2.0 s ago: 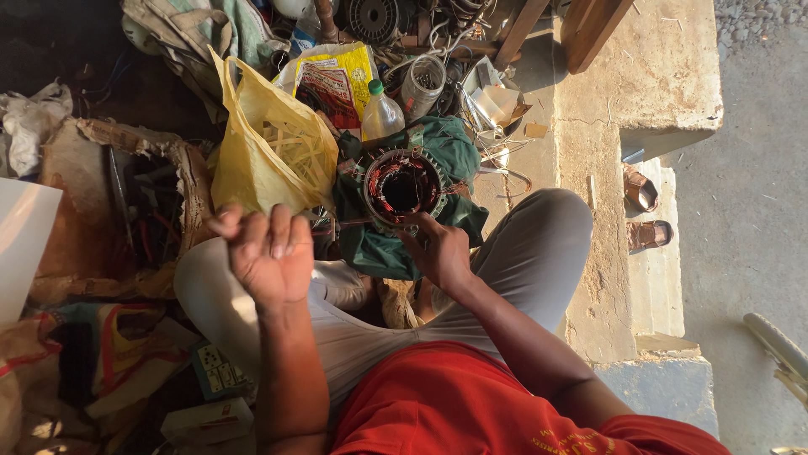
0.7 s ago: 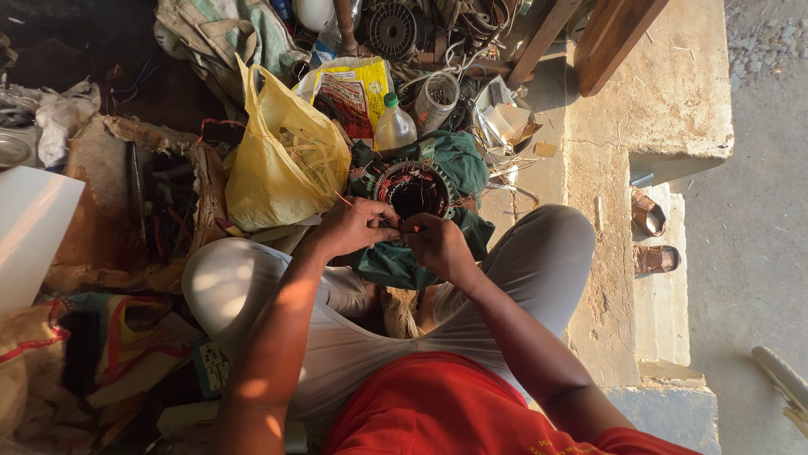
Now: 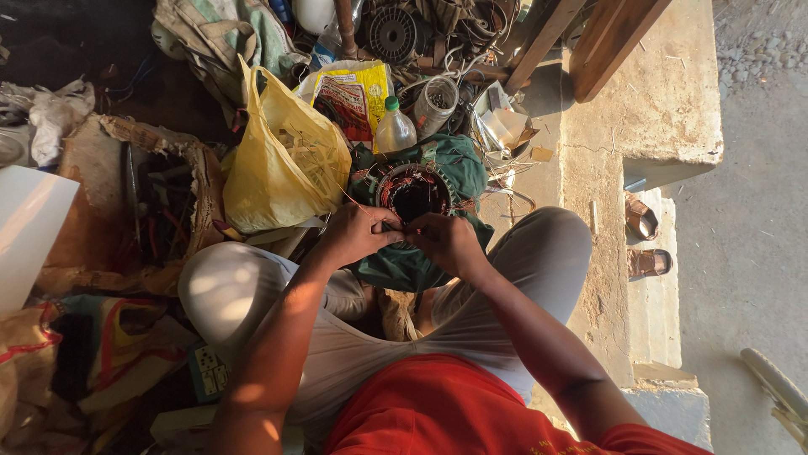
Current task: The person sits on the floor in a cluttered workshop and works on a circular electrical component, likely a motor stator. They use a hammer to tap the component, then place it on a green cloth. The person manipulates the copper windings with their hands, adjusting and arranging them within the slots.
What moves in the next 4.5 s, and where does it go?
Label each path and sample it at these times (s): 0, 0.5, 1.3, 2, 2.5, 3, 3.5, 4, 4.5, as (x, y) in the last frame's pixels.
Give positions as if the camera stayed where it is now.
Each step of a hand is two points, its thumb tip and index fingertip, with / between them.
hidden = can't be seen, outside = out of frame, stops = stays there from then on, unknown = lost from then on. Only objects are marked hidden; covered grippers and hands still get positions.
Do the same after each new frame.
thin reddish copper wire strand: (364, 211) (364, 211) (386, 277) (393, 289) (340, 298) (373, 293) (365, 310) (359, 324) hidden
left hand: (400, 240)/(397, 225) (403, 243)/(397, 223) (384, 290)/(383, 285) (388, 321)/(371, 338) (246, 338)/(265, 345) (143, 330)/(148, 342) (388, 264)/(370, 237) (341, 353)/(345, 358) (357, 249)/(350, 238)
right hand: (411, 239)/(412, 227) (413, 241)/(418, 235) (395, 267)/(388, 269) (402, 267)/(395, 275) (380, 268)/(373, 279) (361, 316)/(357, 335) (346, 386)/(345, 382) (390, 284)/(366, 273) (357, 310)/(353, 301)

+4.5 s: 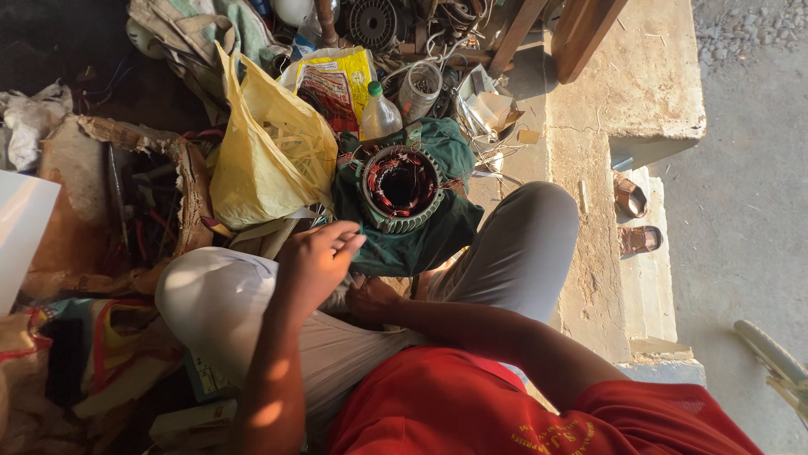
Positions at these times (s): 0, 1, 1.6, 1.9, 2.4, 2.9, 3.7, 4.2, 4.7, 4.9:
motor stator with copper windings: (400, 186) (402, 187) (404, 184) (408, 189) (406, 195) (401, 202) (404, 207) (398, 204) stops
left hand: (356, 239)/(348, 228) (379, 189)/(372, 155) (363, 160)/(369, 182) (388, 186)/(379, 187) (369, 163)/(372, 177) (406, 179)/(405, 169) (394, 177)/(389, 167) (376, 180)/(366, 153) (370, 173)/(372, 159) (374, 181)/(378, 168)
right hand: (356, 305)/(351, 296) (393, 163)/(391, 150) (401, 169)/(405, 159) (423, 151)/(421, 164) (410, 193)/(405, 184) (417, 200)/(412, 164) (413, 184)/(418, 185) (395, 187)/(390, 177) (394, 185)/(382, 169) (399, 200)/(383, 198)

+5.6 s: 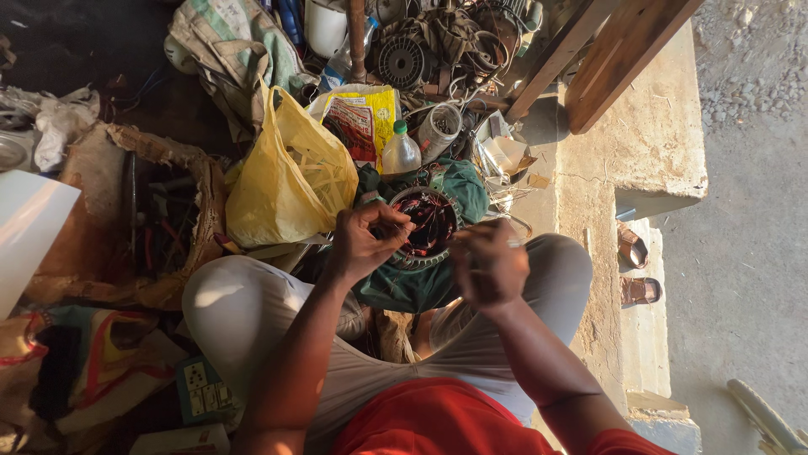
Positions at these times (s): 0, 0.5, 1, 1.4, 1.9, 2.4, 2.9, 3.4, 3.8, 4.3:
left hand: (410, 228)/(406, 221) (415, 226)/(409, 219) (404, 208)/(399, 204) (410, 218)/(409, 213) (407, 211)/(407, 207) (409, 212)/(406, 206) (406, 209)/(403, 197) (406, 210)/(392, 196) (404, 211)/(381, 195) (406, 216)/(382, 193)
right hand: (444, 237)/(464, 230) (426, 227)/(427, 216) (417, 219)/(424, 218) (419, 202)/(416, 201) (431, 198)/(429, 203) (419, 216)/(418, 196) (429, 213)/(421, 201) (425, 219)/(424, 209) stops

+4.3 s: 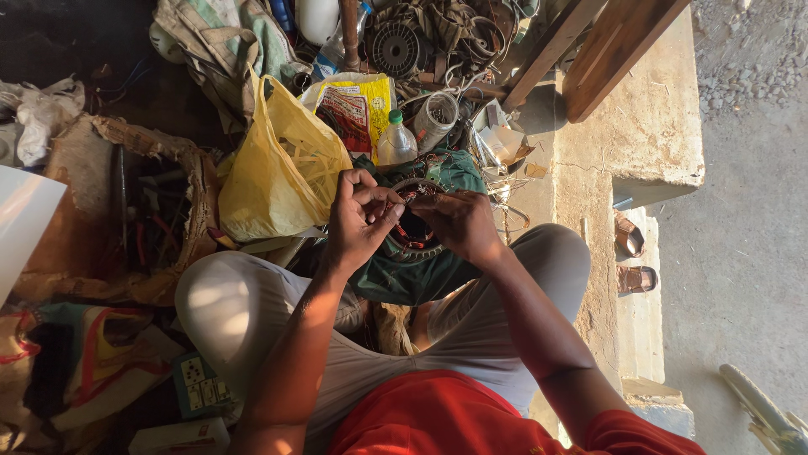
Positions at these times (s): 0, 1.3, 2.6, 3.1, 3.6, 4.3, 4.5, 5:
left hand: (402, 210)/(377, 188) (352, 194)/(322, 172) (397, 202)/(396, 188) (397, 202)/(394, 197) (394, 203)/(395, 203) (399, 186)/(408, 179) (411, 187)/(413, 177) (409, 188)/(410, 187)
right hand: (418, 213)/(416, 203) (457, 224)/(465, 221) (431, 202)/(426, 182) (416, 216)/(416, 198) (442, 165)/(472, 134) (419, 203)/(422, 197) (438, 178)/(441, 185) (418, 203)/(418, 192)

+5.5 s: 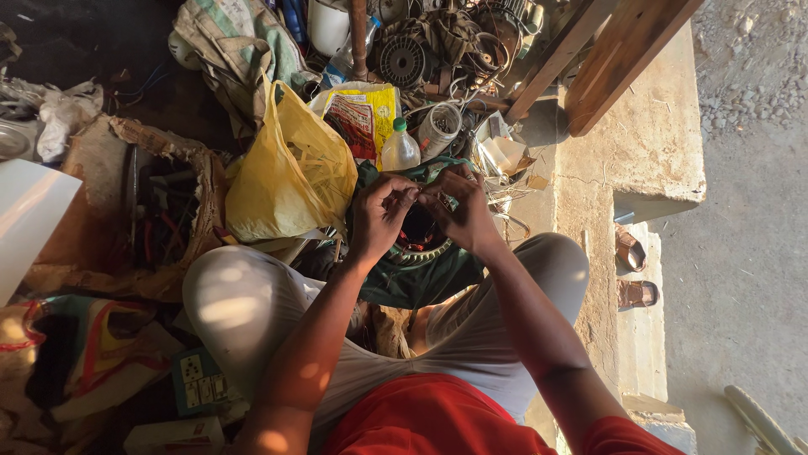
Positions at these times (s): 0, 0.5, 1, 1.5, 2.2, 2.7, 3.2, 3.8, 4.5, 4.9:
right hand: (422, 202)/(426, 196) (452, 158)/(455, 158) (425, 201)/(425, 187) (438, 194)/(437, 188) (437, 198)/(440, 194) (415, 207)/(418, 189) (433, 190)/(434, 190) (436, 188)/(442, 177) stops

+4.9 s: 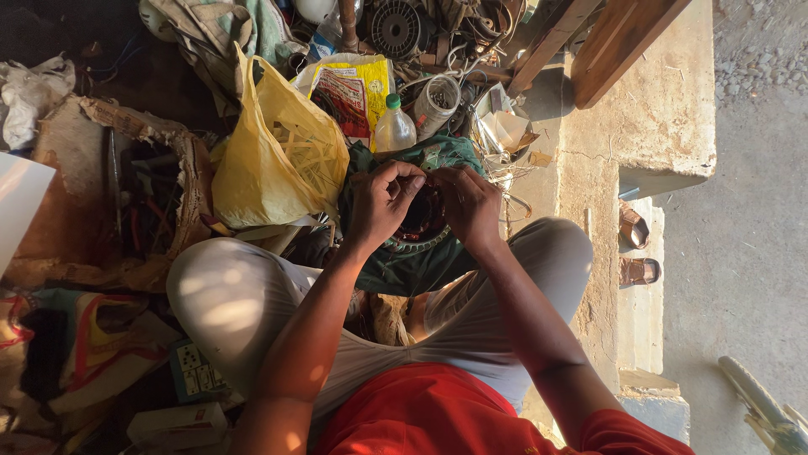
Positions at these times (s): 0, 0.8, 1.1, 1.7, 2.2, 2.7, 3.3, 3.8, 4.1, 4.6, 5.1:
left hand: (424, 179)/(422, 177) (424, 184)/(429, 170) (423, 183)/(425, 157) (423, 185)/(418, 181) (414, 176)/(411, 174) (414, 181)/(410, 184) (421, 196)/(418, 185) (367, 185)/(372, 198) (252, 146)/(279, 162) (261, 178)/(273, 179) (402, 170)/(392, 166)
right hand: (440, 179)/(437, 172) (435, 187)/(437, 172) (434, 191)/(435, 179) (431, 193)/(432, 167) (423, 197)/(419, 189) (429, 188)/(427, 183) (429, 186)/(429, 182) (470, 158)/(473, 161) (482, 155)/(481, 158) (595, 135)/(594, 138) (438, 219)/(440, 212)

